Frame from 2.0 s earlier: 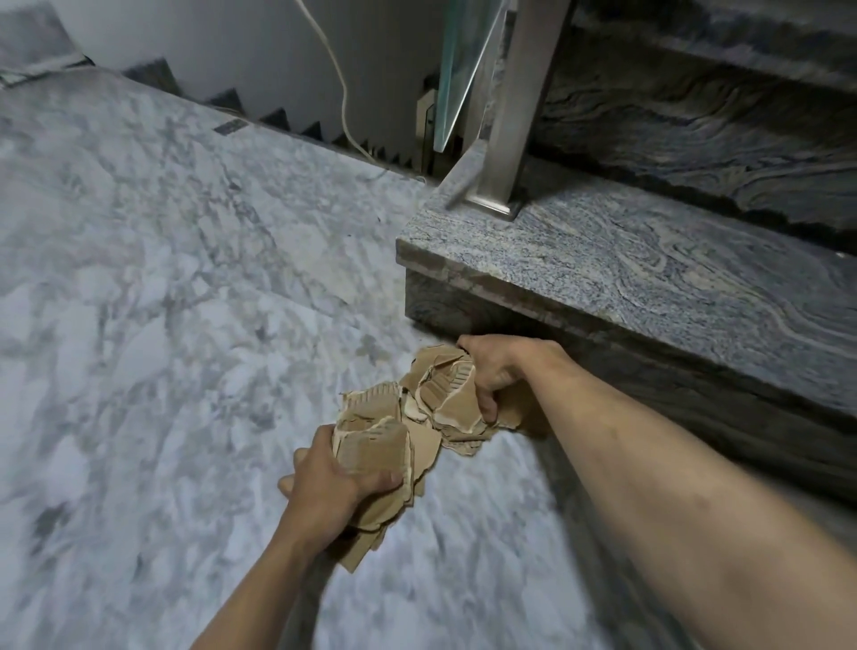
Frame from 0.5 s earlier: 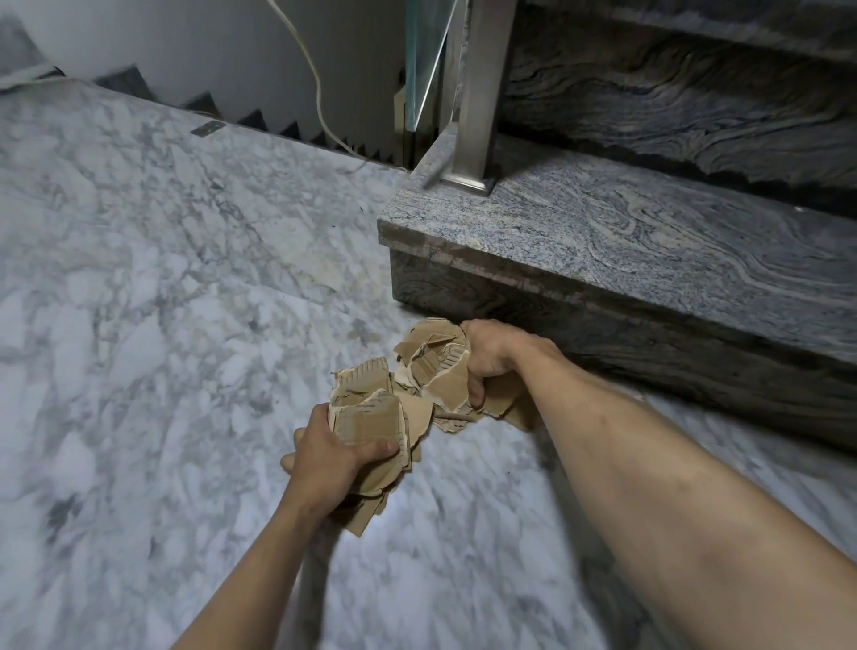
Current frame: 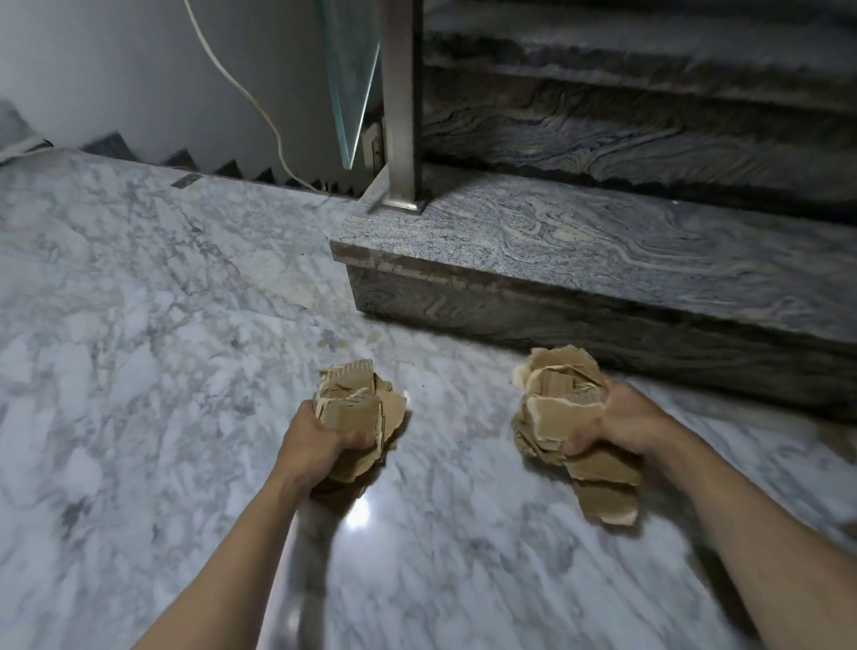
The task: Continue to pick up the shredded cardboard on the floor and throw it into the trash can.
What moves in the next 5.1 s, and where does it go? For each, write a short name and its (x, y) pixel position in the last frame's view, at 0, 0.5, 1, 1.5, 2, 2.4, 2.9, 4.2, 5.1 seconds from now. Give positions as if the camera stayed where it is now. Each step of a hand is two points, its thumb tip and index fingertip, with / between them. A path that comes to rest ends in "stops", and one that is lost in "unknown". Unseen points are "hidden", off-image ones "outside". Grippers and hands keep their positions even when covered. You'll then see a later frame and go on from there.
bunch of torn cardboard pieces: (355, 422) (614, 528) outside outside (837, 561) (432, 434) (415, 405) (527, 476) (774, 469)
bunch of torn cardboard pieces: (569, 422) outside outside outside outside (725, 515) (639, 472) (715, 504) outside
left hand: (378, 441)/(350, 409) (625, 566)/(595, 499) outside/(745, 585) outside/(752, 614) (839, 572)/(800, 544) (447, 434)/(413, 432) (420, 398)/(397, 399) (524, 466)/(494, 451) (800, 492)/(741, 472)
right hand: (563, 457)/(569, 408) outside outside outside outside (685, 523)/(692, 495) (610, 484)/(622, 459) (680, 512)/(685, 482) (833, 523)/(825, 517)

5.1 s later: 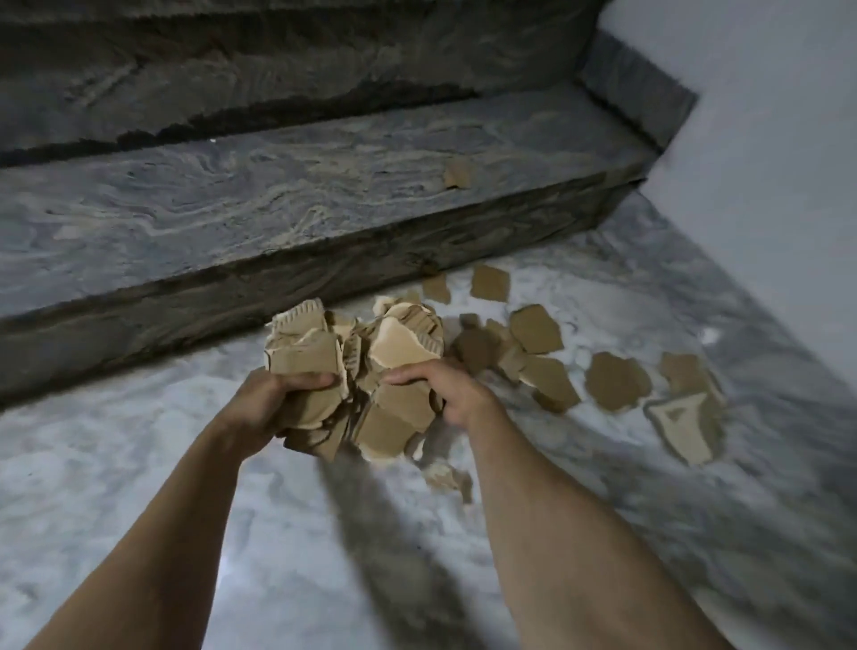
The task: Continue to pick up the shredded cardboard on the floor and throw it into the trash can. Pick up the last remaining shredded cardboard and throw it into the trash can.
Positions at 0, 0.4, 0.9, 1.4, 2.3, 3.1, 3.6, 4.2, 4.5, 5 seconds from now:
bunch of torn cardboard pieces: (311, 375) (640, 240) hidden hidden hidden hidden hidden hidden hidden hidden
bunch of torn cardboard pieces: (398, 375) outside hidden hidden hidden hidden hidden hidden hidden hidden
left hand: (334, 381)/(329, 376) (656, 284)/(609, 296) unknown
right hand: (378, 382)/(380, 378) (749, 341)/(705, 337) unknown

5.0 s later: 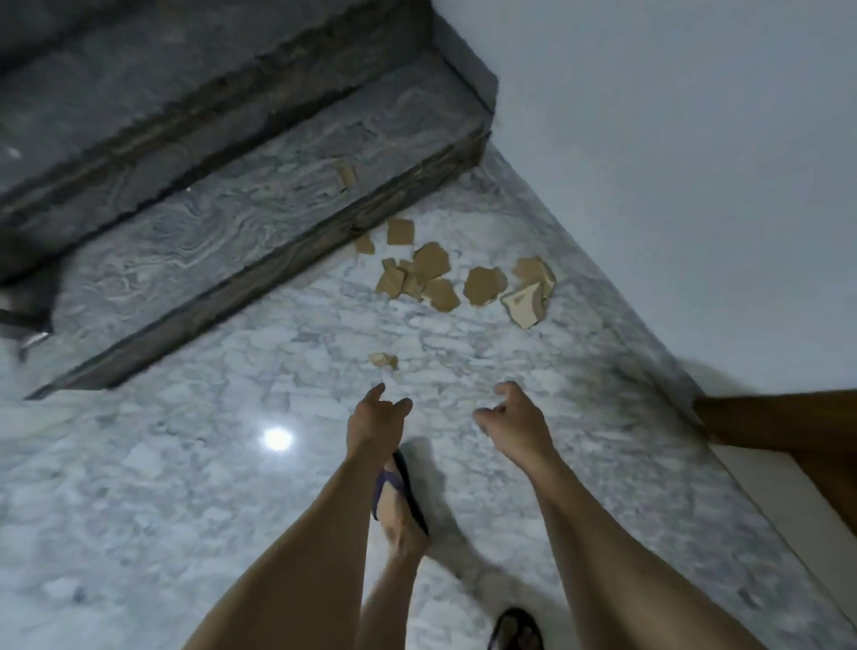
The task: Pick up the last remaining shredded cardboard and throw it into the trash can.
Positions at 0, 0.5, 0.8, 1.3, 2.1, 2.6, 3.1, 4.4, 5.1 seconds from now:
small handful of cardboard scraps: (394, 280) (394, 280) (394, 280) (403, 278) (417, 287) (404, 299) (401, 290) (381, 282) (374, 256)
handful of flat cardboard scraps: (439, 293) (439, 293) (439, 293) (433, 291) (432, 266) (429, 271) (447, 282) (419, 281) (409, 267)
left hand: (406, 394)/(383, 381) (388, 365)/(388, 349) (380, 307)/(380, 299) (415, 278)/(390, 278) (426, 290)/(404, 278) (414, 302)/(394, 299) (404, 285)/(388, 283) (384, 281)/(371, 275) (372, 252)/(365, 249)
right hand: (477, 408)/(494, 385) (451, 315)/(458, 302) (430, 291)/(434, 274) (429, 297)/(432, 283) (429, 275)/(436, 237) (436, 288)/(427, 247) (442, 291)/(446, 264) (415, 288)/(419, 258) (406, 274)/(407, 252)

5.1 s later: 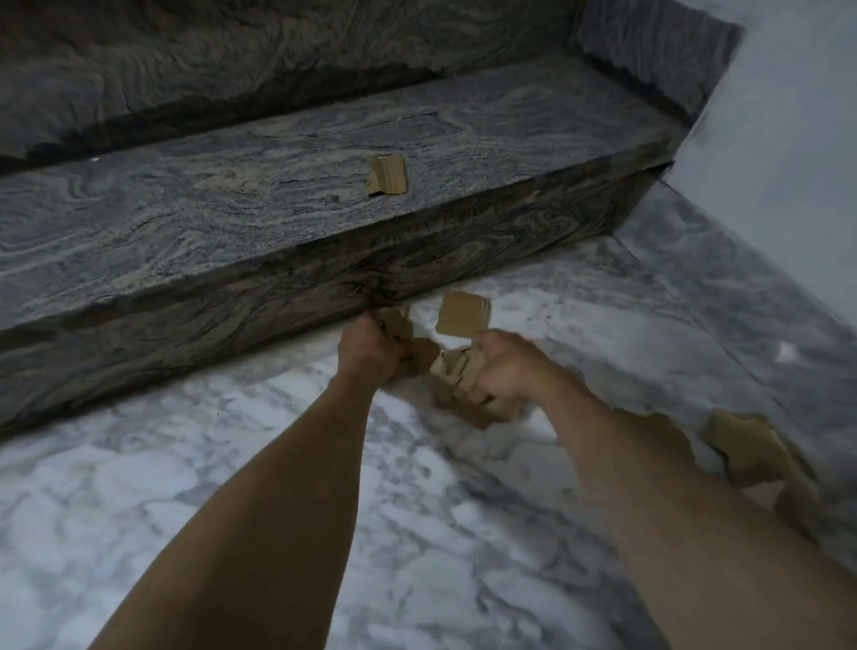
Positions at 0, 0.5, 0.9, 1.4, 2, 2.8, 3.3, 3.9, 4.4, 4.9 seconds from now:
small handful of cardboard scraps: (406, 348) (409, 333) (414, 339) (410, 359) (411, 361) (525, 403) (651, 475) (652, 458) (634, 474) (618, 490)
handful of flat cardboard scraps: (471, 382) (466, 335) (445, 254) (373, 173) (474, 355) (668, 427) (749, 542) (853, 512) (734, 501) (798, 513)
left hand: (403, 340)/(391, 333) (407, 333)/(411, 308) (412, 347)/(406, 335) (398, 347)/(396, 347) (396, 357)/(397, 342) (547, 410)/(523, 383) (655, 469)/(639, 422) (659, 476)/(649, 430) (641, 482)/(607, 414) (629, 495)/(617, 433)
right hand: (465, 397)/(471, 352) (458, 352)/(465, 282) (433, 281)/(420, 246) (352, 174)/(379, 173) (456, 367)/(478, 330) (633, 435)/(636, 402) (757, 551)/(755, 485) (830, 521)/(849, 458) (699, 501)/(770, 452) (746, 501)/(759, 488)

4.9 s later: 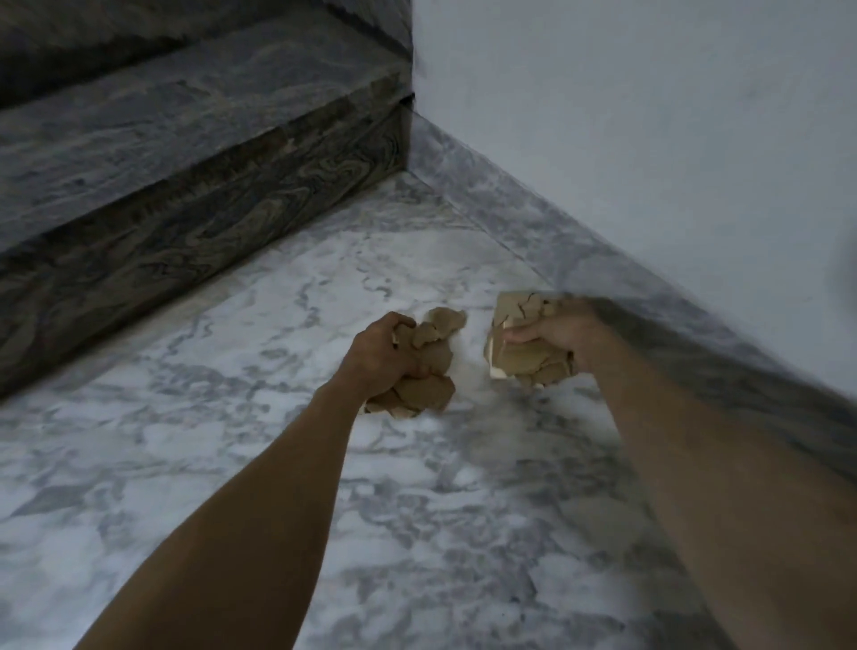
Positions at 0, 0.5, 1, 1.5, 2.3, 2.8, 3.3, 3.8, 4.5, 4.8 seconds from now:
small handful of cardboard scraps: (420, 369) (381, 392) (380, 374) (403, 368) (405, 345) (438, 321) hidden hidden hidden hidden
handful of flat cardboard scraps: (530, 339) (448, 364) (466, 354) (456, 344) (472, 327) (506, 314) hidden hidden hidden hidden
left hand: (425, 368)/(414, 326) (373, 354)/(376, 341) (377, 356)/(376, 336) (404, 367)/(376, 323) (415, 347)/(391, 314) (445, 319)/(433, 284) unknown
right hand: (489, 340)/(516, 333) (433, 380)/(430, 320) (436, 358)/(459, 330) (429, 340)/(457, 316) (452, 332)/(456, 318) (483, 315)/(479, 307) unknown

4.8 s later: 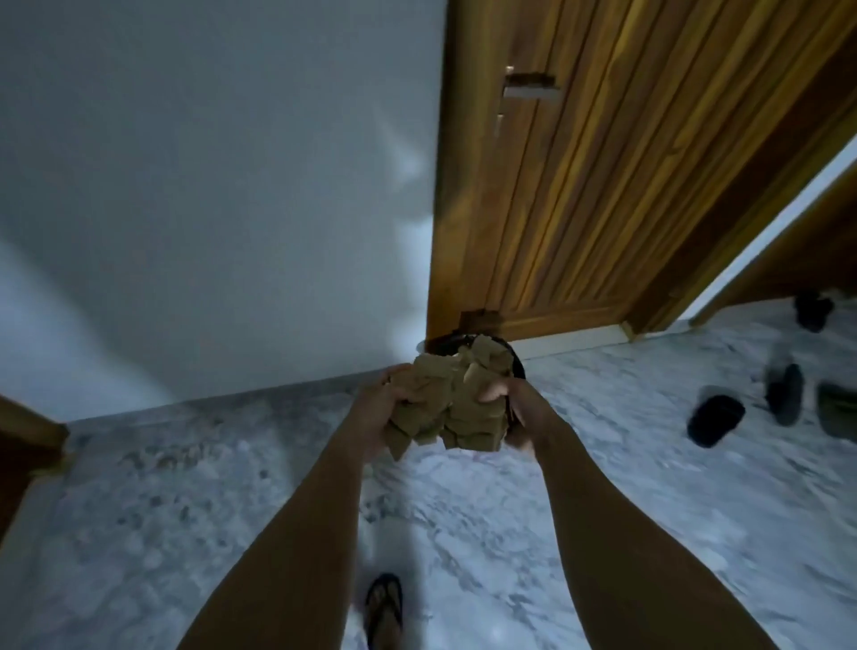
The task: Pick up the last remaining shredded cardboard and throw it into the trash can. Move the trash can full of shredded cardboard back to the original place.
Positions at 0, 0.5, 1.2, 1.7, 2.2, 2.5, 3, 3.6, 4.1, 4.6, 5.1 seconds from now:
small handful of cardboard scraps: (422, 399) (479, 333) (469, 371) hidden hidden hidden hidden hidden hidden hidden hidden
handful of flat cardboard scraps: (478, 395) (517, 331) (489, 378) hidden hidden hidden hidden hidden hidden hidden hidden
round trash can with black liner: (475, 369) (475, 369) (475, 369) (479, 370) (479, 379) (499, 377) (602, 364) outside outside outside outside
left hand: (424, 398)/(432, 374) (486, 327)/(481, 316) (475, 365)/(476, 360) (449, 352)/(439, 347) (433, 372)/(435, 369) (453, 363)/(456, 360) (554, 323)/(555, 322) (818, 417)/(824, 422) outside outside outside
right hand: (476, 398)/(465, 384) (512, 326)/(509, 321) (483, 370)/(484, 369) (517, 368)/(523, 364) (526, 397)/(524, 391) (548, 404)/(548, 397) (664, 426)/(662, 412) outside outside outside outside

